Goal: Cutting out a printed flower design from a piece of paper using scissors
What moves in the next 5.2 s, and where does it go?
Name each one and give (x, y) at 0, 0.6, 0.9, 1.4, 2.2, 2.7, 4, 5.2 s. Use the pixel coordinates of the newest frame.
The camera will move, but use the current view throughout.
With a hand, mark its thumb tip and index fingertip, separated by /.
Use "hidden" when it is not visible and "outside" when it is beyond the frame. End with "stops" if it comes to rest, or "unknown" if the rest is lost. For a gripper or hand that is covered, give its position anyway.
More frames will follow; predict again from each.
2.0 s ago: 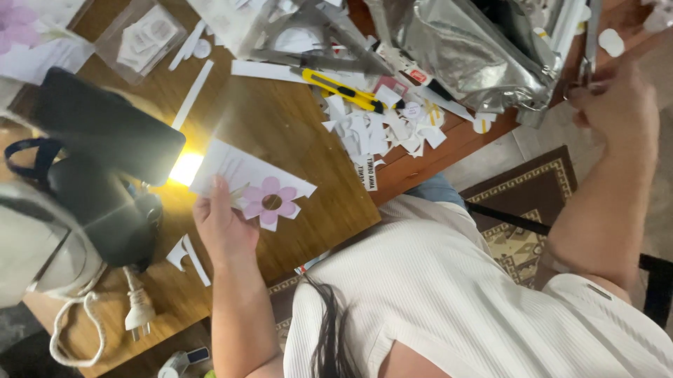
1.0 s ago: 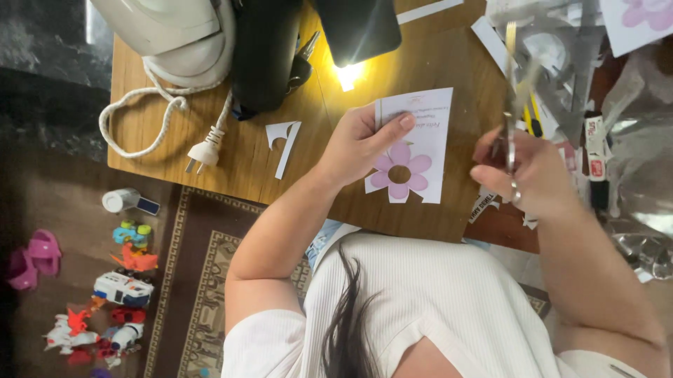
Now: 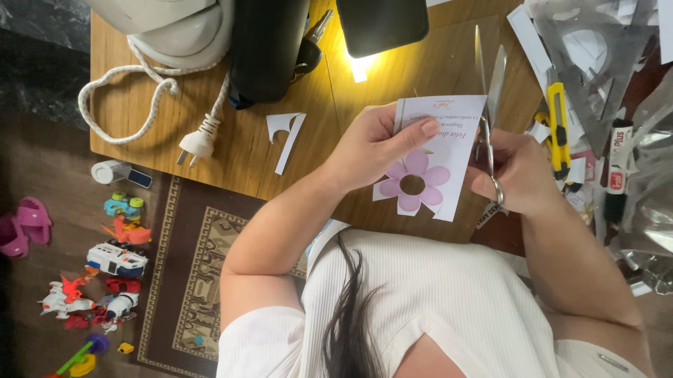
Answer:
metal scissors: (488, 124) (488, 125) (487, 126) (489, 130) (489, 130) (495, 132) (496, 137) (508, 133)
left hand: (433, 126)/(445, 126) (436, 127)/(451, 125) (442, 126)/(457, 125) (444, 130)/(459, 130) (441, 131)/(454, 133) (441, 136)/(431, 151) (442, 136)/(430, 150) (443, 135)/(419, 152)
right hand: (458, 169)/(454, 144) (455, 170)/(454, 147) (448, 176)/(460, 162) (441, 174)/(454, 166) (465, 180)/(469, 176) (487, 182)/(492, 179) (481, 186)/(485, 179) (502, 180)/(509, 175)

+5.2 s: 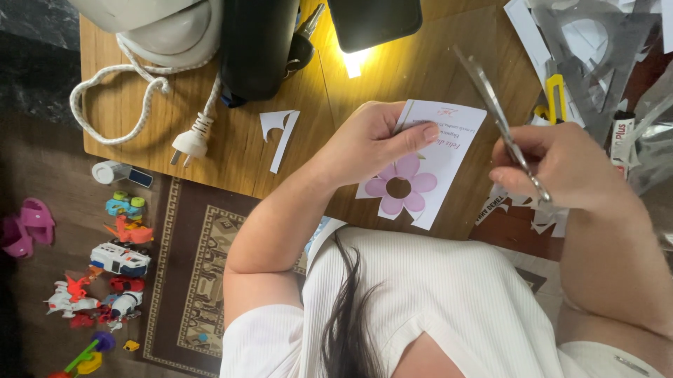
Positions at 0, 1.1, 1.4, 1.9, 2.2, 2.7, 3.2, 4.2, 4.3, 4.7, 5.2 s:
pink flower greeting card: (423, 163) (437, 130) (413, 116) (407, 111) (410, 114) (414, 113) (417, 118) (416, 119) (417, 120) (417, 116) (424, 113)
metal scissors: (505, 127) (644, 102) (652, 90) (499, 121) (501, 120) (503, 118) (506, 123) (515, 131) (515, 132) (515, 135) (521, 140)
left hand: (436, 131)/(413, 149) (461, 202)/(479, 117) (437, 127)/(437, 143) (435, 126)/(454, 107) (440, 127)/(456, 123) (443, 124)/(464, 118) (458, 130)/(468, 133) (443, 135)/(454, 155) (445, 136)/(443, 162) (443, 133)/(443, 156) (448, 132)/(427, 158)
right hand: (499, 175)/(506, 170) (528, 117)/(544, 117) (531, 105)/(540, 123) (450, 175)/(460, 169) (450, 167)/(462, 167) (447, 164)/(471, 171) (440, 163)/(472, 180) (488, 181)/(498, 189) (495, 182)/(500, 187) (502, 184)/(503, 186) (520, 193)/(518, 192)

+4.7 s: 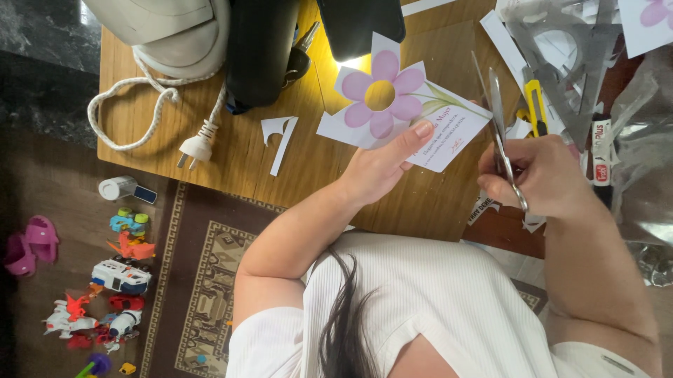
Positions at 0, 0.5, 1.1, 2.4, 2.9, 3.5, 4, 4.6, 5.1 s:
pink flower greeting card: (402, 111) (408, 109) (424, 118) (442, 155) stops
metal scissors: (496, 133) (503, 138) (565, 114) (482, 149) (483, 148) (482, 141) (482, 134) (485, 138) (490, 142)
left hand: (425, 125)/(427, 148) (430, 125)/(413, 150) (442, 140)/(456, 128) (443, 155)/(444, 131) (447, 147)/(445, 124) (450, 148)/(446, 126) (448, 150)/(446, 128) (450, 151)/(448, 127) (452, 151)/(451, 128)
right hand: (487, 179)/(489, 181) (505, 187)/(503, 187) (521, 169)/(527, 165) (464, 210)/(448, 175) (461, 210)/(449, 178) (459, 208)/(456, 183) (459, 203)/(463, 190) (461, 202)/(472, 193) (461, 202)/(463, 185)

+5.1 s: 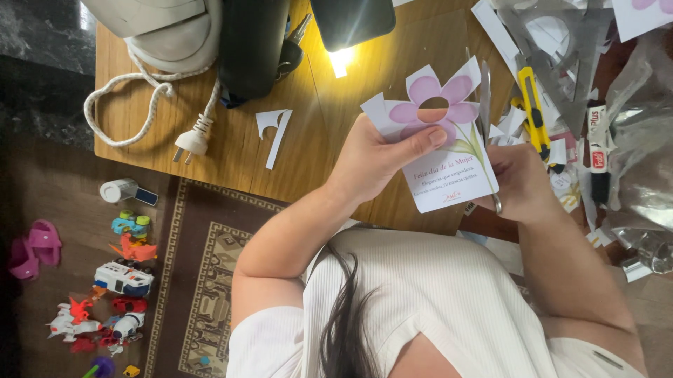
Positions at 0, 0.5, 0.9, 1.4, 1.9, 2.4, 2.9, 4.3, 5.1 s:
pink flower greeting card: (437, 139) (435, 137) (433, 137) (431, 134) (430, 133) (430, 132) (431, 131) (438, 143) (458, 149)
metal scissors: (484, 129) (484, 130) (485, 132) (486, 134) (489, 135) (489, 135) (490, 135) (595, 76) (499, 112)
left hand: (444, 135)/(443, 113) (438, 134)/(444, 116) (438, 134)/(446, 115) (439, 132)/(446, 115) (440, 128)/(447, 113) (441, 126)/(448, 112) (442, 126)/(447, 114) (450, 146)/(456, 134) (463, 117)/(454, 98)
right hand: (456, 190)/(459, 174) (461, 189)/(461, 176) (466, 181)/(469, 179) (481, 179)/(485, 184) (485, 180)/(491, 185) (492, 178)/(495, 183) (496, 178)/(501, 184) (515, 118)/(509, 118) (499, 105)/(504, 122)

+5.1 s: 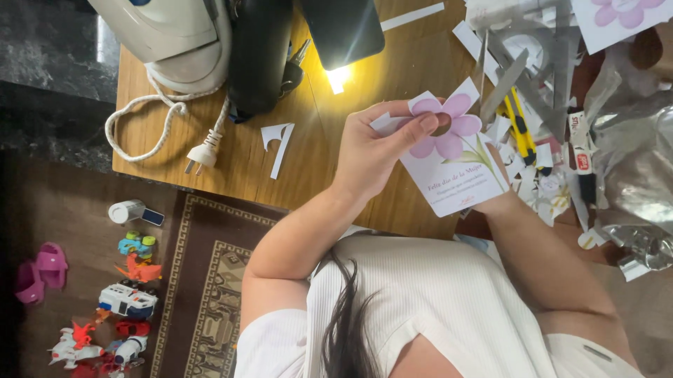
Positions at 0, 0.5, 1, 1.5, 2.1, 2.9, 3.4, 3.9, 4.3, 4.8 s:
pink flower greeting card: (444, 150) (445, 153) (449, 151) (447, 151) (442, 155) (432, 159) (424, 159) (418, 157) (410, 154) (400, 150)
metal scissors: (483, 120) (472, 125) (472, 119) (473, 121) (474, 129) (476, 133) (477, 138) (479, 142) (479, 145) (477, 150)
left hand: (446, 121)/(437, 105) (445, 123)/(437, 109) (442, 122)/(437, 111) (441, 123)/(436, 112) (442, 124)/(436, 112) (435, 129)/(431, 118) (431, 129)/(428, 121) (430, 130)/(428, 117) (429, 129)/(425, 118) (424, 127)/(414, 114)
right hand: (482, 113)/(487, 129) (476, 141)/(482, 147) (474, 181)/(480, 181) (463, 174)/(469, 170) (459, 188)/(463, 178) (450, 192)/(455, 181) (462, 183)/(472, 190) (467, 187)/(475, 192) (470, 189)/(476, 194) (473, 192)/(480, 197)

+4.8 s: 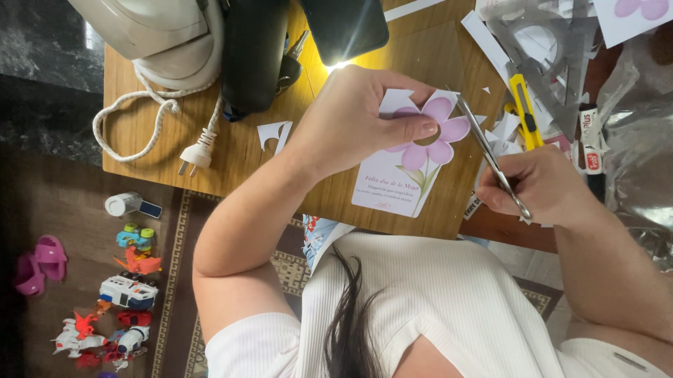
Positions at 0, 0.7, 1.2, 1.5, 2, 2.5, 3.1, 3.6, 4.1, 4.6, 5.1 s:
pink flower greeting card: (407, 152) (391, 147) (443, 82) (427, 85) (416, 98) (405, 91) (432, 111) (435, 111) (434, 111) (438, 111) (445, 112)
metal scissors: (486, 147) (479, 154) (507, 131) (490, 139) (483, 144) (481, 150) (490, 145) (494, 144) (493, 145) (496, 144) (499, 148)
left hand: (433, 128)/(423, 113) (432, 114)/(437, 36) (439, 217)/(445, 101) (437, 105)/(470, 73) (433, 106)/(460, 86) (416, 97)/(450, 77) (455, 121)/(461, 89) (463, 120)/(467, 94) (467, 123)/(464, 91) (457, 118)/(460, 97) (456, 122)/(459, 104)
right hand: (480, 191)/(487, 196) (476, 197)/(488, 202) (452, 179)/(457, 180) (440, 191)/(449, 191) (445, 202)/(455, 205) (443, 202)/(453, 205) (445, 193)/(454, 197) (444, 194)/(449, 195) (446, 190)/(451, 196) (452, 194)/(460, 197) (461, 195)/(469, 199)

